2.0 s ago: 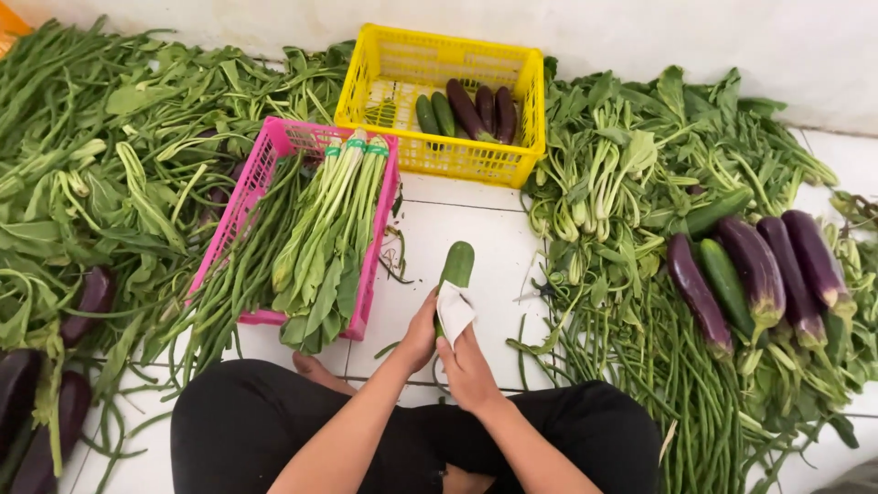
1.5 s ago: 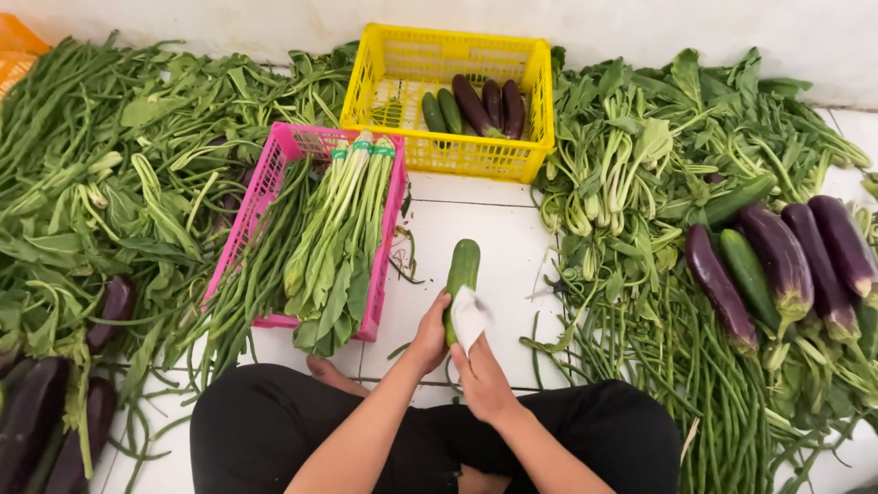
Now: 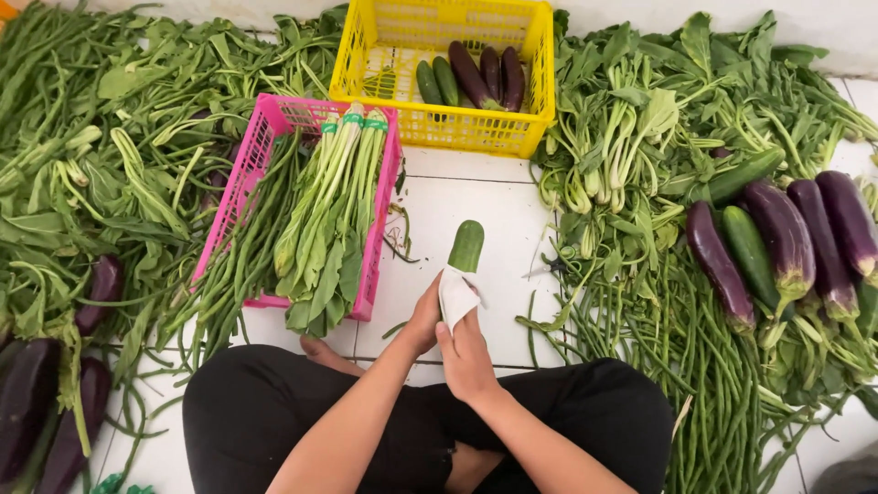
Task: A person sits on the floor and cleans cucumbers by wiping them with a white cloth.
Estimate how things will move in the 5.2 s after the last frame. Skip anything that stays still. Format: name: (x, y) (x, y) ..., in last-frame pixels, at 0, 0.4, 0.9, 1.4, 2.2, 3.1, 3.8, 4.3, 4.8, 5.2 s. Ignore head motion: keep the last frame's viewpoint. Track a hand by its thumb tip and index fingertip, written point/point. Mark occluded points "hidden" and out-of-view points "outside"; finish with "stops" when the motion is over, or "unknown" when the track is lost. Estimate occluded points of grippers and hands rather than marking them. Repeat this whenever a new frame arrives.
green cucumber: (460, 269) (459, 277) (446, 269) (476, 290) (439, 269) (470, 296) (470, 263) (450, 260) (456, 284) (465, 281)
white cloth: (457, 295) (490, 246) (467, 270) (451, 278) (434, 277) hidden (489, 286) (463, 259) (484, 241) (489, 284)
left hand: (443, 270)/(454, 267) (444, 280)/(460, 270) (430, 269)/(453, 274) (454, 287)/(480, 301) (428, 279)/(444, 291) (473, 312)/(464, 277) (465, 290)/(444, 266) (449, 289)/(431, 266) (468, 299)/(447, 276) (452, 295)/(454, 285)
right hand: (441, 320)/(453, 282) (473, 250)/(466, 269) (453, 298)/(441, 293) (544, 254)/(497, 248) (432, 320)/(425, 285) (476, 267)/(492, 272) (504, 249)/(488, 251) (441, 286)/(439, 246) (463, 268)/(467, 244) (502, 259)/(494, 246)

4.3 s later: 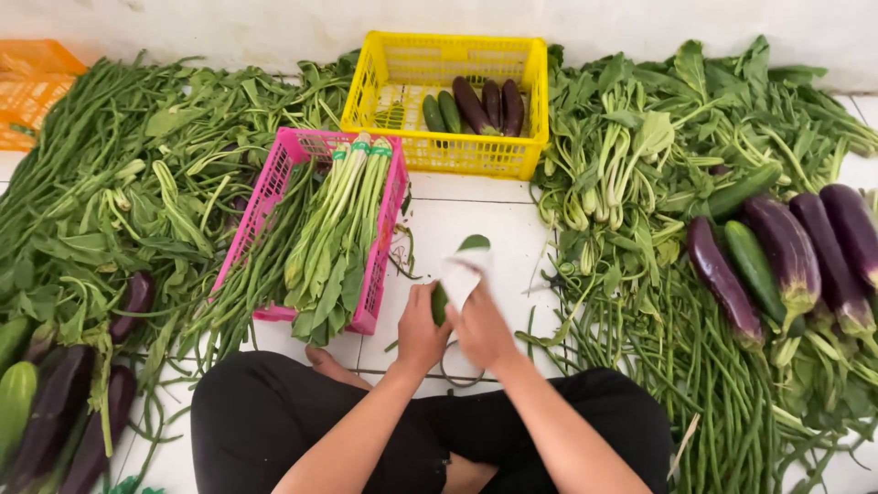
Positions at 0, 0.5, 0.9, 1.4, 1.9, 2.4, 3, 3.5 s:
green cucumber: (456, 280) (462, 303) (468, 301) (423, 283) (434, 284) (467, 311) (459, 294) (483, 298)
white cloth: (462, 276) (484, 259) (492, 301) (433, 312) (441, 311) (493, 271) (509, 363) (509, 363)
left hand: (454, 307)/(438, 286) (472, 317)/(453, 295) (457, 312)/(460, 304) (413, 294)/(438, 296) (427, 293)/(440, 293) (462, 307)/(471, 304) (456, 306)/(461, 301) (437, 309)/(441, 318)
right hand: (444, 302)/(443, 265) (467, 287)/(471, 264) (505, 279)/(499, 268) (423, 350)/(420, 301) (427, 340)/(429, 300) (520, 262)/(513, 255) (482, 291)/(482, 287) (480, 304)/(490, 301)

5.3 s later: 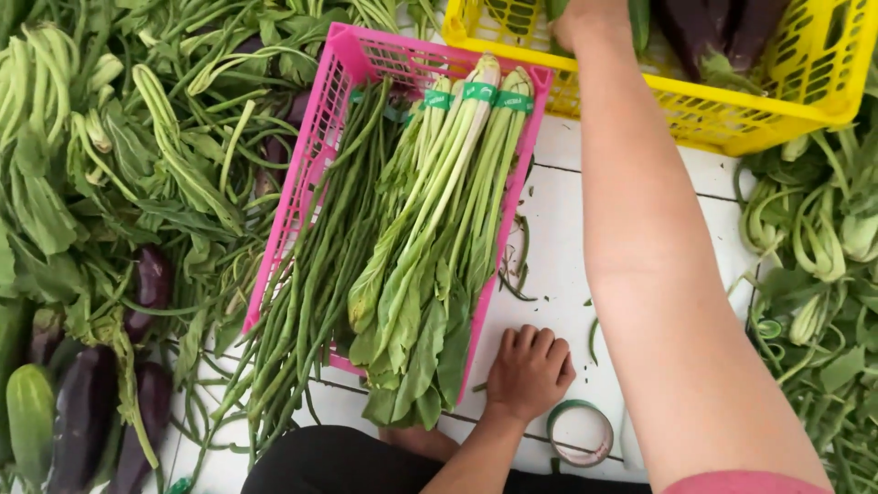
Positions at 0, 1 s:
left hand: (563, 354)/(558, 353) (593, 347)/(578, 345)

